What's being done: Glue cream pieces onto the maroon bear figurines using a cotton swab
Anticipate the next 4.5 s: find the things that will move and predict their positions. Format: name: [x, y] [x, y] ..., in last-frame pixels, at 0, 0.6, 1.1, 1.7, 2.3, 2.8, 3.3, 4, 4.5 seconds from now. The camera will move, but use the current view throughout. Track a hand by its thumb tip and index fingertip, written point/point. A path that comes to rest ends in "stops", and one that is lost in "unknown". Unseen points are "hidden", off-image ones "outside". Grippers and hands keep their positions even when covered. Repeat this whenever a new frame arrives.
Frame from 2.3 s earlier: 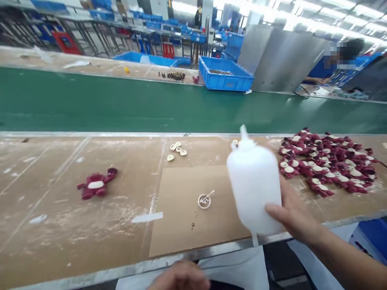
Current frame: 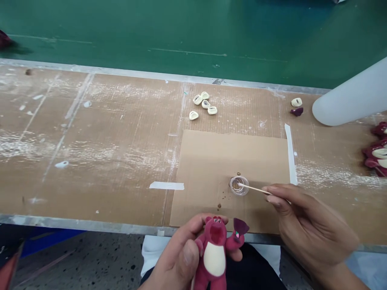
maroon bear figurine: [214, 256] [225, 241] [231, 223] [228, 216] [228, 214] [228, 214] [229, 219] [223, 219] [219, 225]
wooden cotton swab: [254, 188] [253, 183] [253, 181] [254, 180] [263, 189] [247, 205] [246, 210] [247, 220] [243, 230]
left hand: [197, 239]/[224, 221] [215, 210]/[239, 234] [226, 193]/[250, 232] [220, 193]/[245, 227] [222, 190]/[243, 222] [225, 191]/[242, 227] [228, 194]/[240, 231] [236, 218]/[235, 223] [236, 249]/[228, 213]
right hand: [269, 194]/[268, 191] [267, 189]/[270, 182] [266, 178]/[265, 177] [267, 172]/[267, 174] [277, 177]/[275, 183] [261, 192]/[259, 203] [255, 199]/[259, 215] [255, 217]/[261, 226] [255, 228]/[257, 236]

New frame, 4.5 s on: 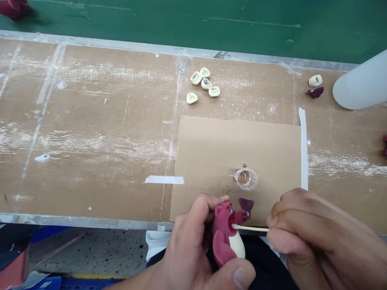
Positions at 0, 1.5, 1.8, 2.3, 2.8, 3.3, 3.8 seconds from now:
maroon bear figurine: [230, 241] [235, 231] [240, 234] [234, 237] [235, 234] [233, 231] [238, 245]
wooden cotton swab: [251, 229] [253, 207] [262, 214] [267, 222] [262, 216] [257, 214] [253, 219]
left hand: [248, 262]/[233, 210] [228, 194]/[245, 229] [236, 228]/[244, 207] [244, 276]/[230, 197] outside/[229, 193] [262, 284]/[228, 192] outside/[233, 212]
right hand: [268, 232]/[269, 240] [261, 209]/[262, 216] [273, 211]/[269, 221] [283, 223]/[283, 233] [275, 224]/[276, 240] [272, 202]/[271, 216] [264, 207]/[264, 225]

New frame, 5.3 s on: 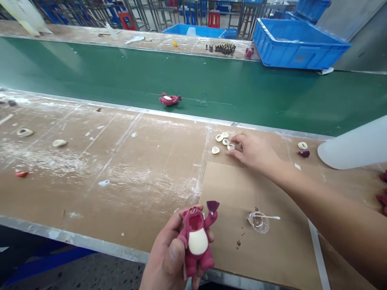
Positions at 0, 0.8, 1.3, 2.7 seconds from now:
maroon bear figurine: [197, 240] [198, 230] hidden outside
cream muzzle piece: [231, 147] [257, 150] [257, 151] outside
left hand: [188, 224]/[205, 213] [187, 218]/[205, 204] unknown
right hand: [231, 148]/[232, 146] [254, 146]/[257, 149] [260, 150]/[258, 151] [287, 277]/[264, 286]

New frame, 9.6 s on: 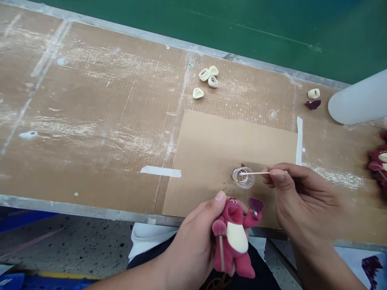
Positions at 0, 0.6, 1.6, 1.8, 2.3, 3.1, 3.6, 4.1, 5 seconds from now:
maroon bear figurine: [235, 238] [241, 241] [246, 278] [245, 282] outside [234, 256] [238, 239] stops
wooden cotton swab: [255, 173] [250, 211] [264, 244] [266, 247] [266, 261] [252, 180] [263, 200] [250, 232] [258, 238]
left hand: [232, 190]/[247, 216] [238, 192]/[249, 240] [250, 218]/[244, 259] [249, 220]/[239, 269] [244, 235]/[255, 248] [226, 206]/[248, 235] [227, 196]/[249, 209] [225, 201]/[244, 195] [230, 219]/[245, 202]
right hand: [270, 170]/[271, 170] [263, 206]/[263, 212] [277, 236]/[279, 253] [281, 240]/[279, 252] [291, 286]/[289, 283] [259, 179]/[260, 181] [278, 202]/[277, 202] [267, 240]/[271, 247] [262, 251]/[269, 240]

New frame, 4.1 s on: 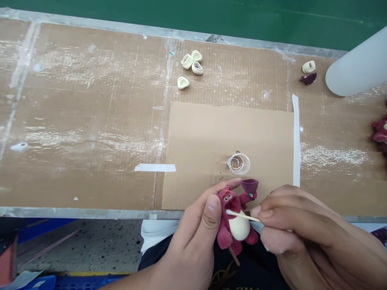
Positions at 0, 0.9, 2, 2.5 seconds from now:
wooden cotton swab: [243, 216] [250, 221] [248, 203] [248, 206]
left hand: [218, 189]/[240, 181] [222, 206]/[238, 188] [228, 211]/[232, 196] [216, 209]/[227, 193]
right hand: [260, 222]/[264, 229] [252, 233]/[263, 221] [258, 194]/[258, 207] [259, 199]/[259, 217]

